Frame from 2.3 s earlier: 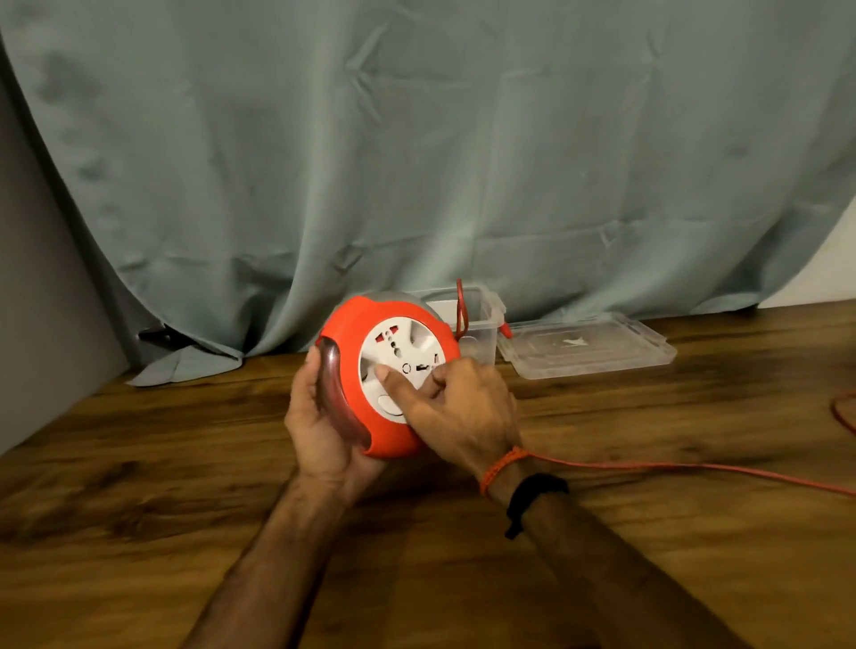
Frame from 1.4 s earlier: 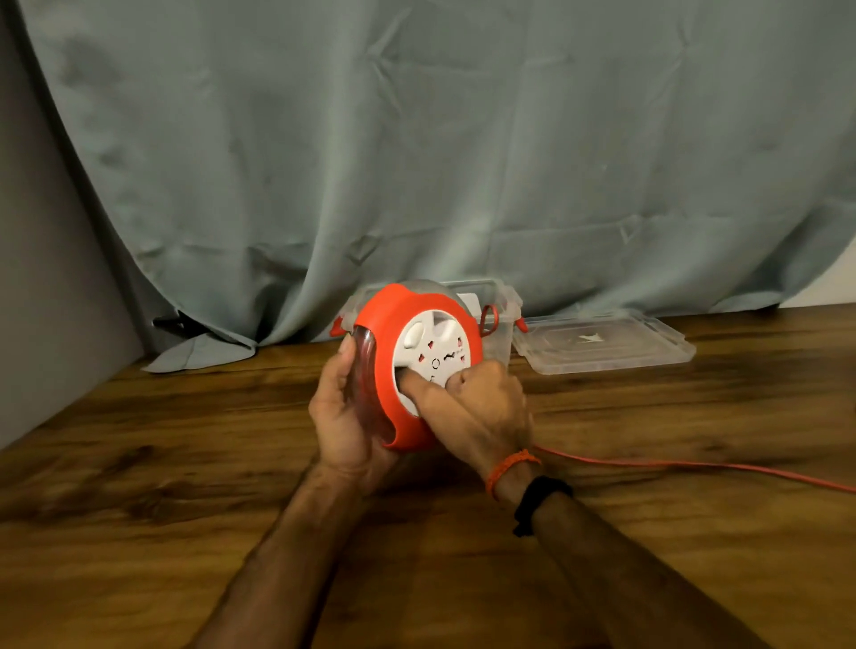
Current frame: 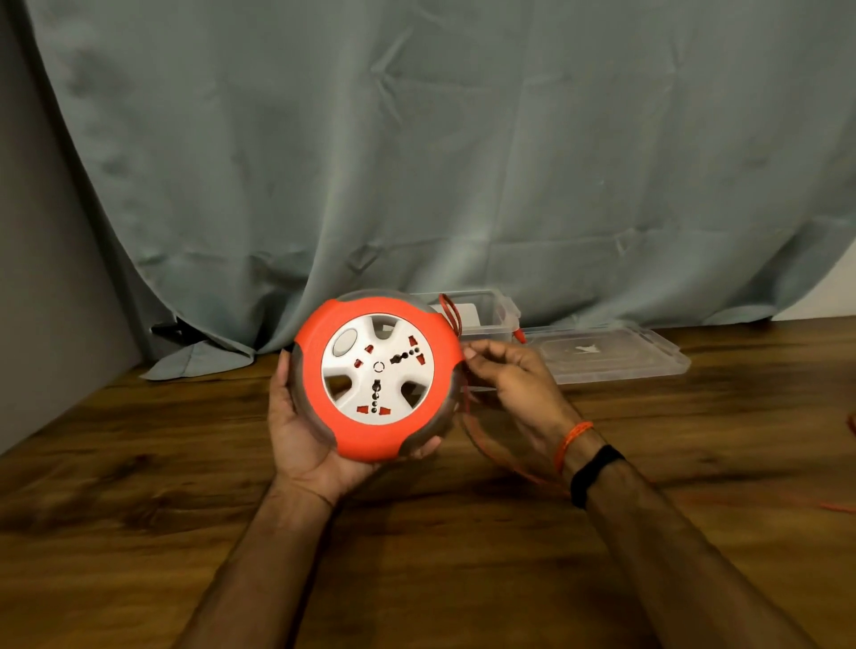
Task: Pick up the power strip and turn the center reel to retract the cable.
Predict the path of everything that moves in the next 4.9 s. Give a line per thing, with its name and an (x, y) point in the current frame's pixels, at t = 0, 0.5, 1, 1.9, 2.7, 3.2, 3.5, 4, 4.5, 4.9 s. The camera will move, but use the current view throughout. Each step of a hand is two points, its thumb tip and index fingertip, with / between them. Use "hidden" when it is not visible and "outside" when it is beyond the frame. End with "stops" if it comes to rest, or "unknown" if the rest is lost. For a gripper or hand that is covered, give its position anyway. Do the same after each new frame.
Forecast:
round orange and white extension cord reel: (377, 373) (380, 375) (388, 392) (356, 380) (383, 392) (365, 382) (374, 386) (387, 391) (414, 390) (413, 384)
left hand: (305, 350)/(378, 329) (305, 349)/(378, 332) (315, 361)/(370, 363) (283, 348)/(353, 346) (292, 355)/(374, 336) (288, 351)/(350, 335) (305, 347)/(373, 341) (328, 350)/(404, 352) (354, 346)/(424, 347) (357, 349)/(423, 342)
right hand: (465, 353)/(449, 356) (466, 346)/(458, 335) (481, 343)/(471, 325) (488, 347)/(490, 352) (460, 417)/(445, 410) (506, 355)/(515, 345) (504, 365)/(512, 348) (418, 404)/(416, 361) (414, 410)/(453, 381) (412, 368)/(442, 393)

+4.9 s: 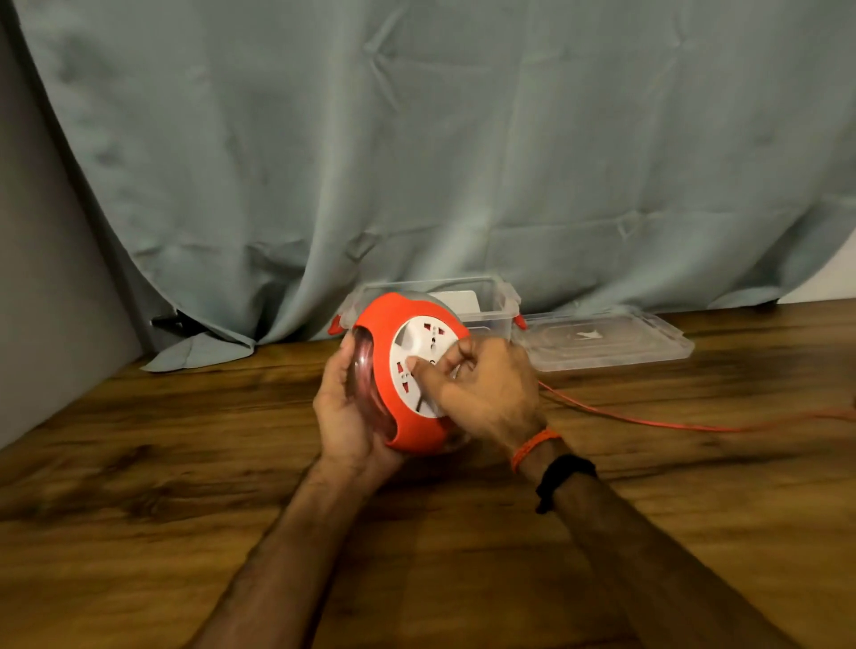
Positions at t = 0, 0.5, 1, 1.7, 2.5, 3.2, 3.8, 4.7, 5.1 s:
round orange and white extension cord reel: (412, 371) (414, 368) (393, 362) (413, 367) (402, 364) (411, 365) (416, 370) (409, 369) (418, 372)
left hand: (355, 337)/(422, 328) (350, 337)/(417, 324) (326, 337)/(389, 316) (348, 335)/(410, 324) (336, 335)/(404, 318) (359, 337)/(422, 328) (349, 337)/(417, 328) (344, 334)/(419, 326) (360, 340)/(420, 334)
right hand: (411, 354)/(441, 379) (416, 387)/(445, 342) (414, 370)/(425, 376) (412, 389)/(444, 363) (419, 390)/(439, 340) (411, 339)/(414, 400) (414, 393)/(446, 352) (427, 392)/(438, 329) (394, 366)/(454, 400)

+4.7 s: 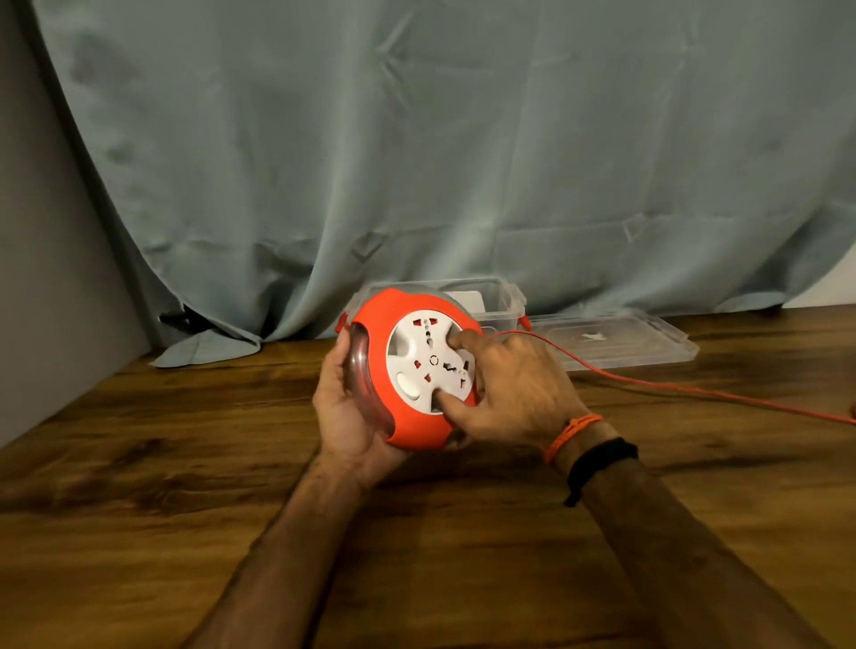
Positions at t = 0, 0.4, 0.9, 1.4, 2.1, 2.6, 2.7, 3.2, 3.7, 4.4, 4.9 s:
left hand: (353, 331)/(428, 324) (369, 337)/(428, 333) (356, 331)/(432, 323) (358, 330)/(438, 335) (366, 330)/(439, 327) (361, 331)/(440, 333) (361, 329)/(438, 331) (385, 337)/(448, 331) (357, 328)/(435, 321) (380, 336)/(441, 331) (368, 327)/(447, 325)
right hand: (435, 390)/(446, 328) (403, 364)/(461, 398) (448, 396)/(432, 335) (445, 399)/(399, 355) (435, 375)/(439, 328) (447, 397)/(400, 355) (447, 400)/(402, 354) (419, 351)/(458, 348) (438, 394)/(428, 333) (415, 365)/(448, 324) (442, 332)/(467, 349)

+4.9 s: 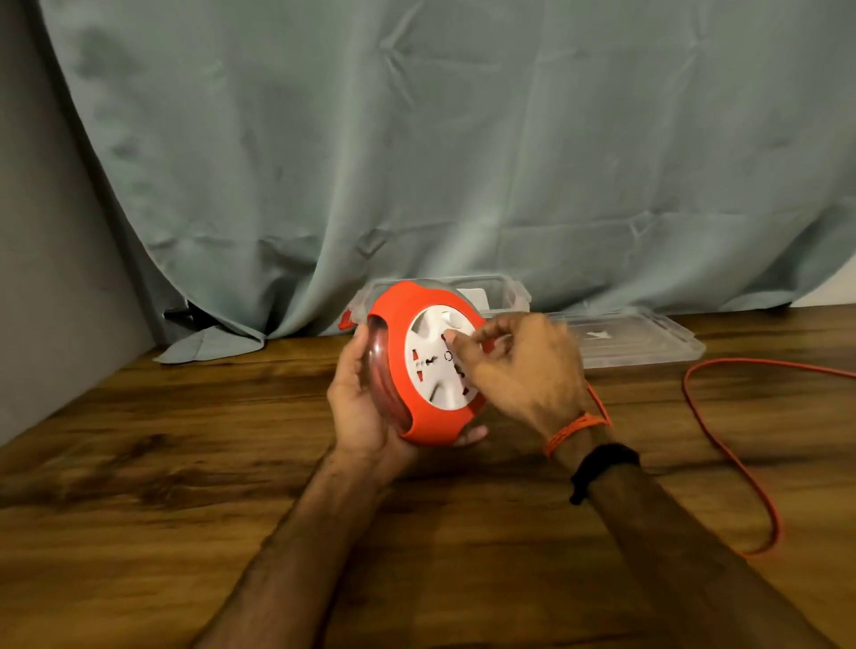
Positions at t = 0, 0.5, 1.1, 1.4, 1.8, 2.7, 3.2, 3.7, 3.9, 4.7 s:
round orange and white extension cord reel: (428, 361) (432, 371) (443, 369) (424, 365) (428, 371) (427, 365) (433, 372) (443, 372) (435, 372) (433, 372)
left hand: (371, 324)/(452, 321) (378, 325)/(454, 330) (395, 335)/(468, 344) (370, 327)/(446, 324) (376, 328)/(449, 330) (371, 326)/(452, 324) (383, 329)/(458, 335) (392, 333)/(472, 351) (388, 329)/(466, 341) (385, 332)/(456, 333)
right hand: (446, 329)/(471, 346) (432, 396)/(420, 328) (451, 331)/(463, 359) (447, 335)/(470, 338) (424, 392)/(421, 321) (454, 327)/(474, 357) (430, 396)/(424, 324) (448, 337)/(453, 375) (450, 337)/(452, 376) (425, 379)/(446, 328)

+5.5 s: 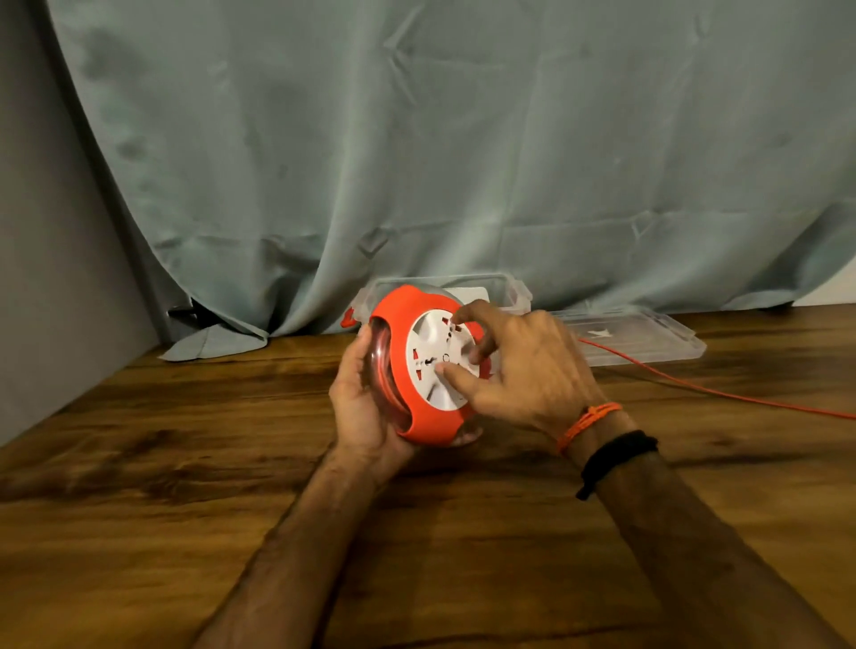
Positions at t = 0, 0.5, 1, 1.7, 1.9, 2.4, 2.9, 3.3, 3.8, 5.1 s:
left hand: (375, 326)/(449, 322) (380, 324)/(455, 329) (395, 327)/(474, 340) (375, 323)/(453, 322) (383, 325)/(460, 329) (391, 326)/(457, 327) (384, 326)/(458, 330) (377, 324)/(451, 324) (390, 323)/(462, 327) (383, 316)/(461, 320)
right hand: (436, 362)/(453, 317) (431, 392)/(424, 324) (444, 333)/(454, 381) (438, 393)/(427, 319) (432, 394)/(418, 321) (421, 355)/(457, 324) (434, 338)/(464, 346) (434, 391)/(426, 322) (444, 398)/(423, 333) (437, 396)/(422, 321)

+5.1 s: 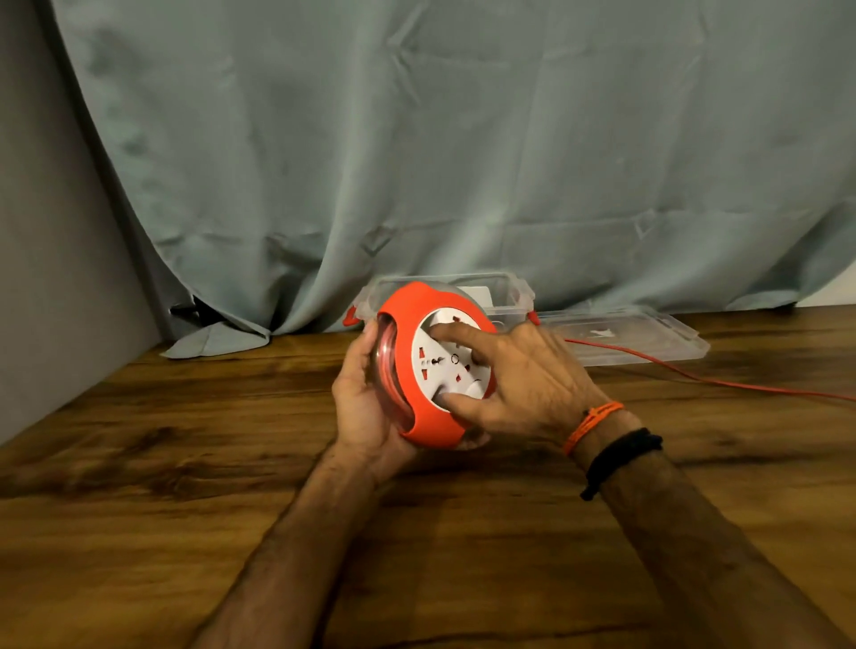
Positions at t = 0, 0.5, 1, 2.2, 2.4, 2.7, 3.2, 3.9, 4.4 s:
right hand: (439, 394)/(425, 320) (424, 372)/(450, 302) (434, 348)/(447, 372) (445, 336)/(457, 366) (434, 330)/(455, 348) (428, 367)/(444, 316) (440, 393)/(413, 322) (441, 330)/(457, 379) (442, 382)/(437, 319)

